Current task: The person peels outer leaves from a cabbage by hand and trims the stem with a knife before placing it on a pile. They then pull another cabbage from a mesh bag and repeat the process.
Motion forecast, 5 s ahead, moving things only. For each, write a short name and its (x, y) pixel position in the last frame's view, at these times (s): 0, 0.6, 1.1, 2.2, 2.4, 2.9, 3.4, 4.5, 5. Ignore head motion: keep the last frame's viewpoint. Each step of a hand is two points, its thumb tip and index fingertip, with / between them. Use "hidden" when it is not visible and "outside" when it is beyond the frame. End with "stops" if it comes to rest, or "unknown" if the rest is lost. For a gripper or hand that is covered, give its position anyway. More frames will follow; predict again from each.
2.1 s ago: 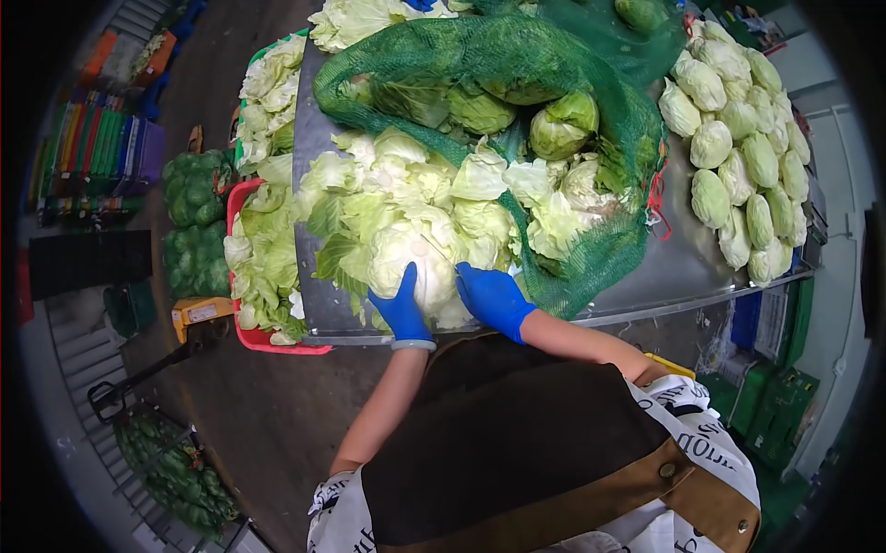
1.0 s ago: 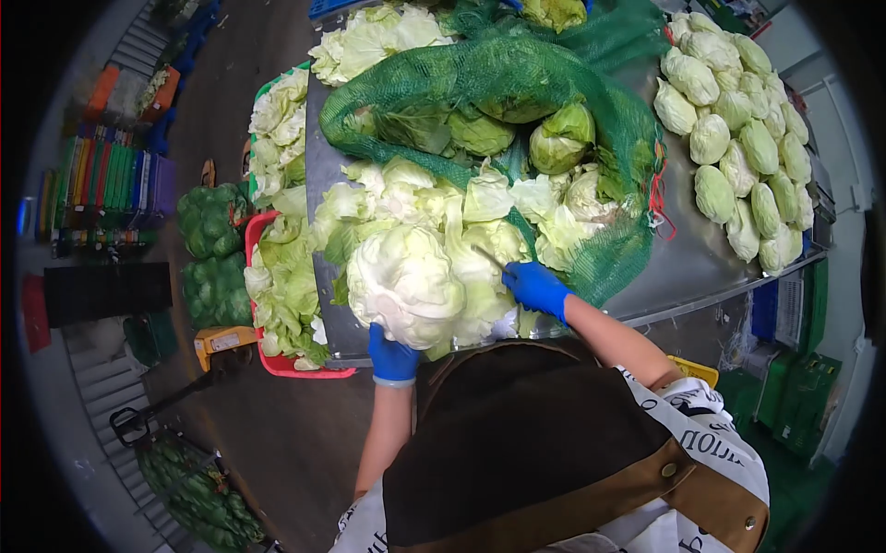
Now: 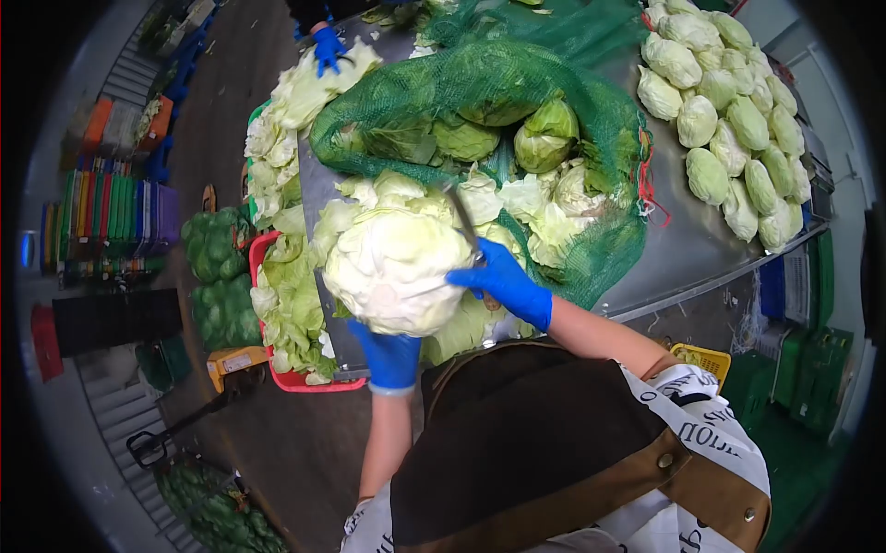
pale cabbage head: (397, 271) (423, 287) (422, 284) (421, 281) (422, 282) (425, 282) (396, 280) (351, 315) (368, 306)
knife with wooden handle: (468, 229) (461, 288) (443, 276) (460, 270) (444, 269) hidden hidden hidden (440, 280)
left hand: (341, 321)/(367, 277) (407, 297)/(386, 290) (412, 291)/(385, 288) (408, 286)/(387, 283) (410, 288)/(386, 285) (412, 286)/(386, 283) (367, 323)/(368, 291) (380, 301)/(395, 279) (390, 294)/(403, 271)
right hand: (454, 269)/(453, 249) (487, 308)/(478, 292) (475, 293)/(469, 287) (477, 281)/(470, 271) (476, 284)/(470, 278) (490, 266)/(484, 255) (471, 236)/(477, 208) (444, 240)/(449, 213) (417, 308)/(409, 283)

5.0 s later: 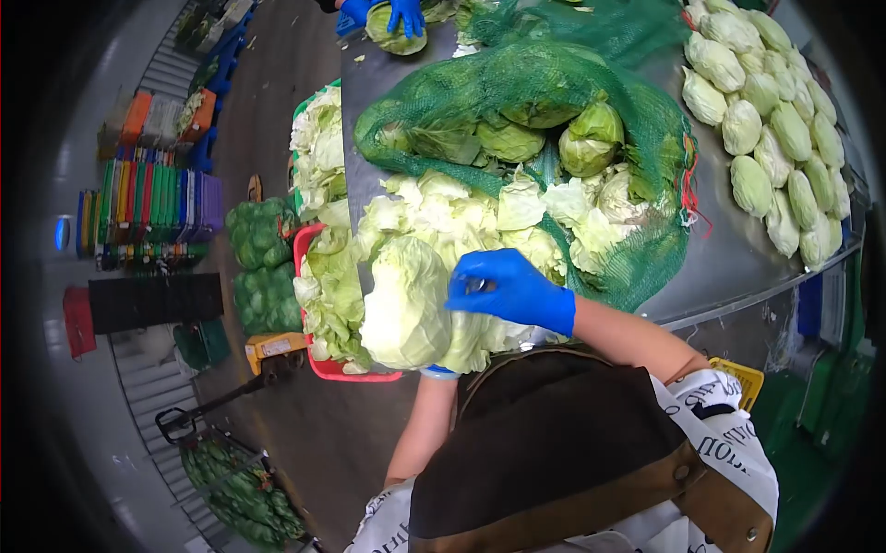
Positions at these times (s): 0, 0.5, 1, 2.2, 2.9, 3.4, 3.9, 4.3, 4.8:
pale cabbage head: (407, 304) (428, 325) (416, 319) (425, 251) (450, 291) (431, 287) (436, 282) (455, 269) (478, 285)
knife with wooden handle: (478, 286) (458, 298) (457, 247) (497, 215) (547, 194) (552, 198) (583, 178) (555, 257) (633, 307)
left hand: (429, 295)/(444, 272) (453, 294)/(468, 270) (422, 293)/(433, 266) (368, 307)/(386, 269) (413, 309)/(400, 280) (436, 325)/(369, 272) (395, 315)/(389, 275) (388, 309)/(413, 267) (422, 297)/(459, 261)
right hand: (453, 312)/(447, 287) (451, 315)/(439, 287) (453, 311)/(454, 255) (472, 279)/(469, 219) (515, 228)/(515, 221) (530, 220)/(538, 222) (547, 210)/(552, 195) (521, 298)/(517, 246) (581, 345)/(582, 315)

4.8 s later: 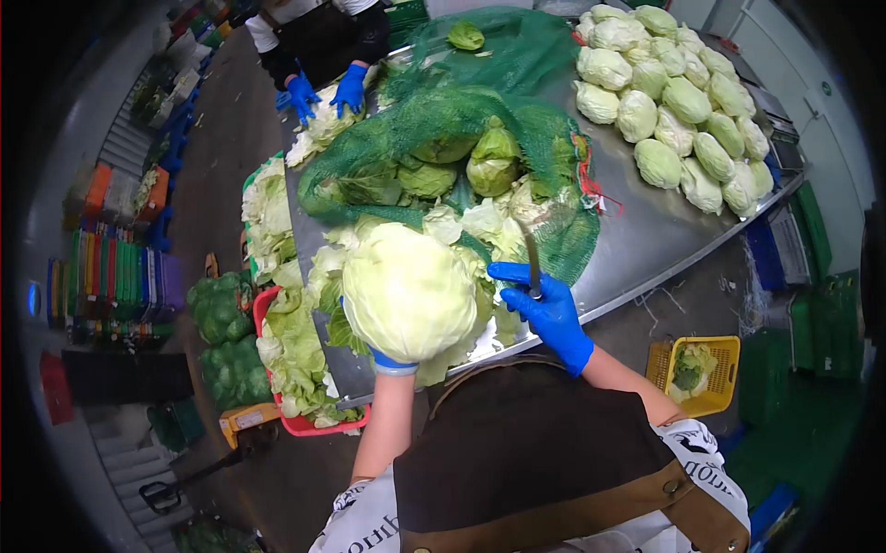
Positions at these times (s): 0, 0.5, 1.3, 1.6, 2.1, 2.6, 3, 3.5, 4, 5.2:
pale cabbage head: (408, 293) (513, 300) (722, 97) (707, 86) (708, 76) stops
knife with wooden handle: (533, 265) (572, 306) (741, 126) (725, 110) (725, 121) (761, 202) (772, 153) (748, 97) (734, 91) (734, 94)
left hand: (360, 305)/(388, 274) (439, 277)/(463, 264) (510, 260)/(516, 262) (513, 258)/(518, 260) (563, 257)/(557, 254) (575, 226)/(572, 218) (666, 190)/(662, 184) (746, 136)/(743, 132) (750, 124)/(747, 120) (735, 85)/(735, 77)
right hand: (496, 309)/(489, 283) (568, 309)/(542, 304) (740, 106)/(735, 121) (724, 90)/(721, 101) (719, 106)/(716, 111) (763, 215)/(760, 216) (779, 165)/(777, 166) (757, 105)/(756, 105) (742, 96)/(742, 98) (743, 99)/(743, 105)

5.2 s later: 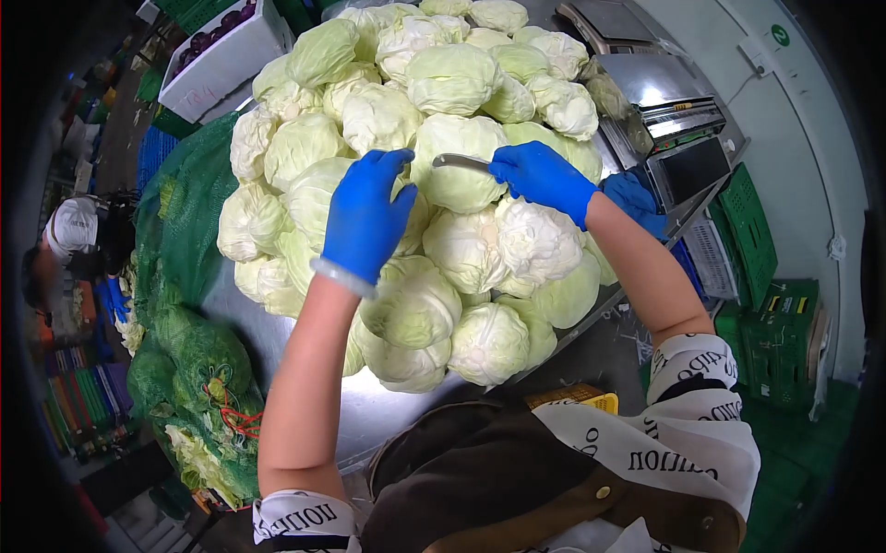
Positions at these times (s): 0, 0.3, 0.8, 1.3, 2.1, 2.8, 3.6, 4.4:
knife with wooden handle: (468, 163) (470, 174) (467, 179) (465, 175) (465, 175) (479, 186) (461, 312) (260, 499)
left hand: (408, 188)/(411, 156) (409, 173)/(425, 150) (419, 168)/(434, 157) (410, 161)/(422, 146) (411, 157)/(417, 147) (418, 183)/(427, 167) (261, 425)/(259, 414) (251, 506)/(235, 507)
right hand: (494, 168)/(503, 177) (493, 178)/(501, 188) (495, 195)/(498, 189) (488, 193)/(494, 198) (487, 193)/(492, 198) (506, 204)/(509, 211) (464, 348)/(451, 330) (274, 511)/(259, 499)

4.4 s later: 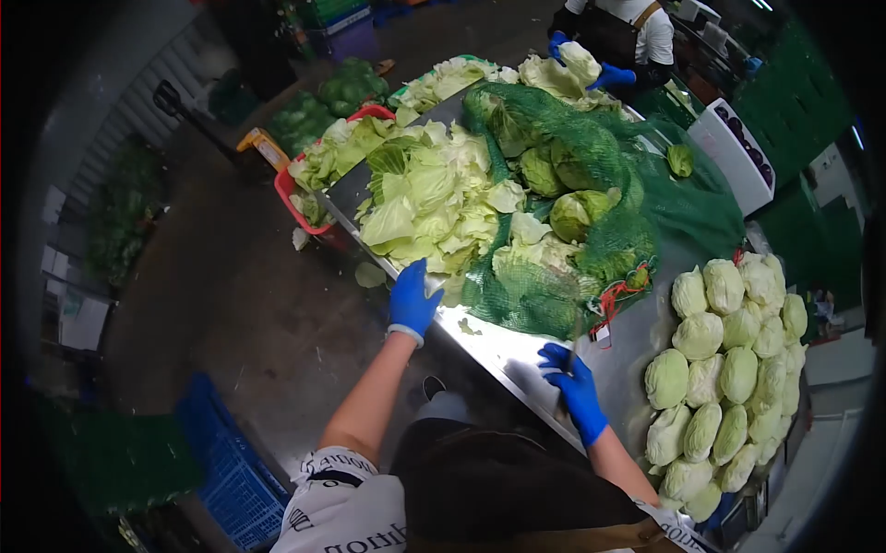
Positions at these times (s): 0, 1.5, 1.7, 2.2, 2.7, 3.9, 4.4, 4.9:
knife with wooden handle: (572, 357) (390, 122) (362, 113) (372, 172) (325, 132) (553, 129) (497, 153) (451, 170)
cabbage with wilted outer leaves: hidden hidden hidden hidden hidden (506, 121) (458, 158) (405, 158)
heap of loose cabbage leaves: (429, 196) (347, 141) (325, 130) (339, 176) (354, 132) stops
left hand: (440, 292)/(425, 261) (371, 197)/(382, 194) (341, 168)/(349, 166) (337, 190)/(339, 188) (320, 198)/(329, 188) (500, 123)/(508, 98) (432, 143)/(445, 155) (377, 125)/(384, 129)
right hand: (553, 378)/(549, 347) (387, 139)/(391, 117) (361, 127)/(363, 114) (367, 181)/(372, 174) (333, 142)/(332, 136) (535, 135)/(554, 126) (474, 174)/(494, 149) (418, 184)/(432, 168)

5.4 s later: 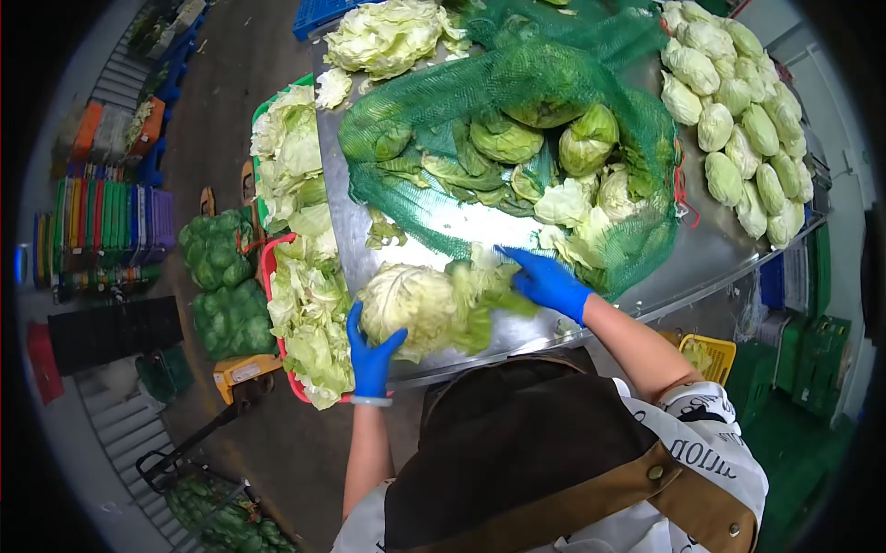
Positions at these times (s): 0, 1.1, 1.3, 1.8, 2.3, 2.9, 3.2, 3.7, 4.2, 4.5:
knife with wooden handle: hidden hidden hidden hidden hidden hidden hidden hidden (406, 273) (423, 231)
cabbage with wilted outer leaves: (410, 311) (418, 312) (417, 309) (410, 302) (406, 294) (395, 288) (381, 291) (368, 309) (421, 310) (425, 311)
left hand: (402, 335)/(359, 304) (445, 332)/(384, 293) (448, 330)/(386, 291) (417, 306)/(371, 267) (407, 296)/(372, 255) (364, 253)/(367, 236) (342, 267)/(329, 249) (335, 331)/(340, 315) (403, 313)/(373, 288) (414, 322)/(372, 295)
right hand: (512, 294)/(497, 265) (471, 334)/(470, 320) (470, 323)/(468, 315) (473, 320)/(471, 306) (468, 317)/(467, 307) (466, 295)/(467, 287) (455, 297)/(458, 293) (492, 237)/(494, 227) (436, 288)/(425, 269) (429, 249)/(427, 231)

